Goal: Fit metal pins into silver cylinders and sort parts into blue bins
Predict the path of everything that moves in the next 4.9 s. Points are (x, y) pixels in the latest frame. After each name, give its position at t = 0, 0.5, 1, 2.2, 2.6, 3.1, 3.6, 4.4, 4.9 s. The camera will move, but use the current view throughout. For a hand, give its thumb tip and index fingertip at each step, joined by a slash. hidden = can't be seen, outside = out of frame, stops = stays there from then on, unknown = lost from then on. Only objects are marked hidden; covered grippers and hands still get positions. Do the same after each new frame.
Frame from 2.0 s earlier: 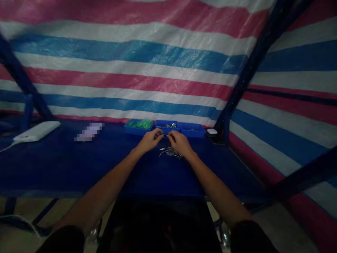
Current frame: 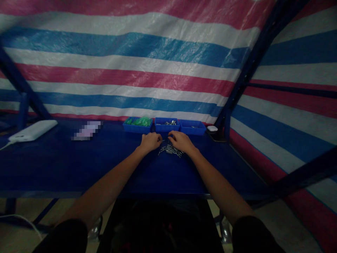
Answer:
thin metal pin: (164, 140) (166, 135) (167, 132) (167, 132) (167, 129) hidden hidden hidden hidden
left hand: (161, 142)/(161, 142) (165, 134)/(165, 133) (164, 132)/(164, 135) (165, 132)/(166, 131) (164, 129)/(165, 128) (169, 134)/(166, 138) (161, 138)/(162, 140) (165, 133)/(165, 135) (165, 130)/(164, 136)
right hand: (169, 138)/(168, 136) (167, 137)/(167, 136) (169, 134)/(169, 132) (169, 133)/(168, 133) (171, 130)/(171, 131) (186, 120)/(187, 121) (172, 134)/(172, 130) (172, 133)/(172, 136) (170, 133)/(171, 136)

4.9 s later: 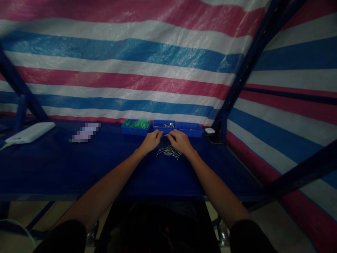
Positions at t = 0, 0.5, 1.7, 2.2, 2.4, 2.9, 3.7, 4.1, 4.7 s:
thin metal pin: (165, 135) (170, 128) hidden hidden hidden hidden hidden hidden hidden
left hand: (163, 132)/(162, 138) (163, 130)/(164, 138) (159, 137)/(163, 136) (162, 136)/(162, 136) (161, 134)/(161, 137) (163, 135)/(164, 136) (165, 145)/(170, 145) (164, 146)/(166, 147) (162, 133)/(162, 141)
right hand: (168, 135)/(169, 139) (173, 129)/(173, 133) (166, 140)/(165, 139) (167, 136)/(167, 140) (164, 138)/(165, 136) (166, 134)/(169, 141) (188, 125)/(193, 123) (173, 135)/(175, 134) (168, 139)/(168, 138)

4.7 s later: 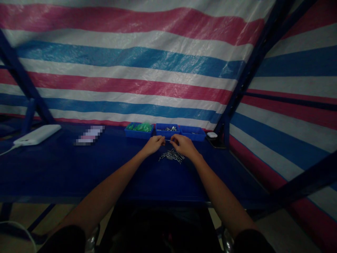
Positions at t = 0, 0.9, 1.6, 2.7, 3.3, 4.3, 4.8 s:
left hand: (165, 137)/(165, 144) (166, 137)/(167, 140) (168, 150)/(169, 150) (163, 143)/(166, 145) (162, 141)/(163, 144) (168, 137)/(169, 145) (166, 147)/(168, 150)
right hand: (171, 142)/(171, 142) (171, 139)/(171, 140) (183, 136)/(186, 135) (174, 141)/(174, 142) (173, 141)/(173, 144) (176, 137)/(175, 140) (196, 132)/(197, 132)

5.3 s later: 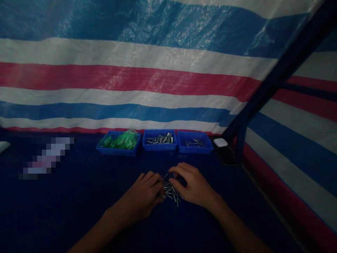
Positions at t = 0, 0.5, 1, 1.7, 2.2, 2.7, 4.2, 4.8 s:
small silver cylinder: (164, 196) (164, 184) (165, 179) hidden hidden hidden hidden hidden
thin metal pin: hidden hidden hidden (158, 177) (153, 172) (158, 170) hidden hidden
left hand: (162, 197)/(163, 195) (161, 181)/(165, 181) (162, 181)/(163, 181) (153, 178)/(154, 173) (149, 168)/(149, 176) (155, 176)/(155, 174) (147, 168)/(150, 167) (144, 178)/(145, 178)
right hand: (172, 180)/(169, 174) (166, 188)/(165, 186) (164, 187)/(163, 181) (169, 162)/(171, 155) (158, 176)/(157, 175) (164, 173)/(164, 172) (164, 173)/(165, 172) (159, 175)/(160, 167)

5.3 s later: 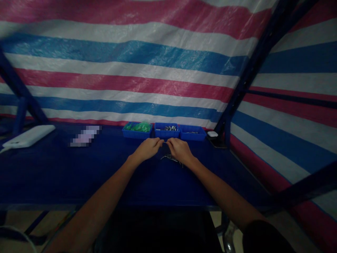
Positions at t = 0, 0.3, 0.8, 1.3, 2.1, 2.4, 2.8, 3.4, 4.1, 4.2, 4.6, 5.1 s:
thin metal pin: hidden hidden (164, 156) (164, 145) (169, 140) hidden hidden hidden hidden hidden hidden hidden
thin metal pin: hidden hidden hidden hidden hidden hidden (164, 148) (167, 141) (168, 142) (171, 137) hidden hidden
thin metal pin: hidden hidden hidden hidden hidden hidden hidden hidden hidden hidden (169, 150) (165, 144)
left hand: (163, 141)/(161, 148) (163, 141)/(161, 147) (159, 154)/(158, 156) (162, 142)/(160, 148) (166, 141)/(165, 145) (166, 158)/(165, 156) (162, 147)/(161, 150) (164, 143)/(164, 142) (166, 141)/(164, 148) (167, 146)/(166, 149) (166, 153)/(166, 155) (164, 141)/(162, 148)
right hand: (168, 143)/(167, 144) (166, 145)/(166, 144) (194, 127)/(198, 123) (166, 147)/(166, 147) (172, 140)/(171, 143) (196, 128)/(199, 131) (169, 146)/(169, 144) (171, 142)/(171, 146) (170, 143)/(171, 146) (175, 138)/(175, 141) (189, 132)/(187, 133) (168, 146)/(167, 147)

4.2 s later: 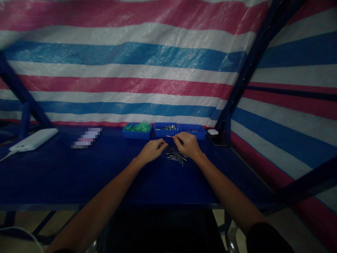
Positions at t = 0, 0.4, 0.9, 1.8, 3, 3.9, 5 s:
thin metal pin: hidden (169, 149) (164, 143) hidden hidden hidden hidden
left hand: (167, 145)/(166, 148) (166, 152)/(167, 154) (163, 140)/(162, 147) (157, 146)/(157, 145) (164, 142)/(165, 143) (164, 144)/(167, 145) (163, 142)/(163, 146)
right hand: (174, 137)/(174, 140) (188, 131)/(187, 132) (167, 145)/(167, 146) (192, 130)/(197, 125) (169, 142)/(169, 140) (169, 143)/(168, 143) (170, 143)/(169, 145)

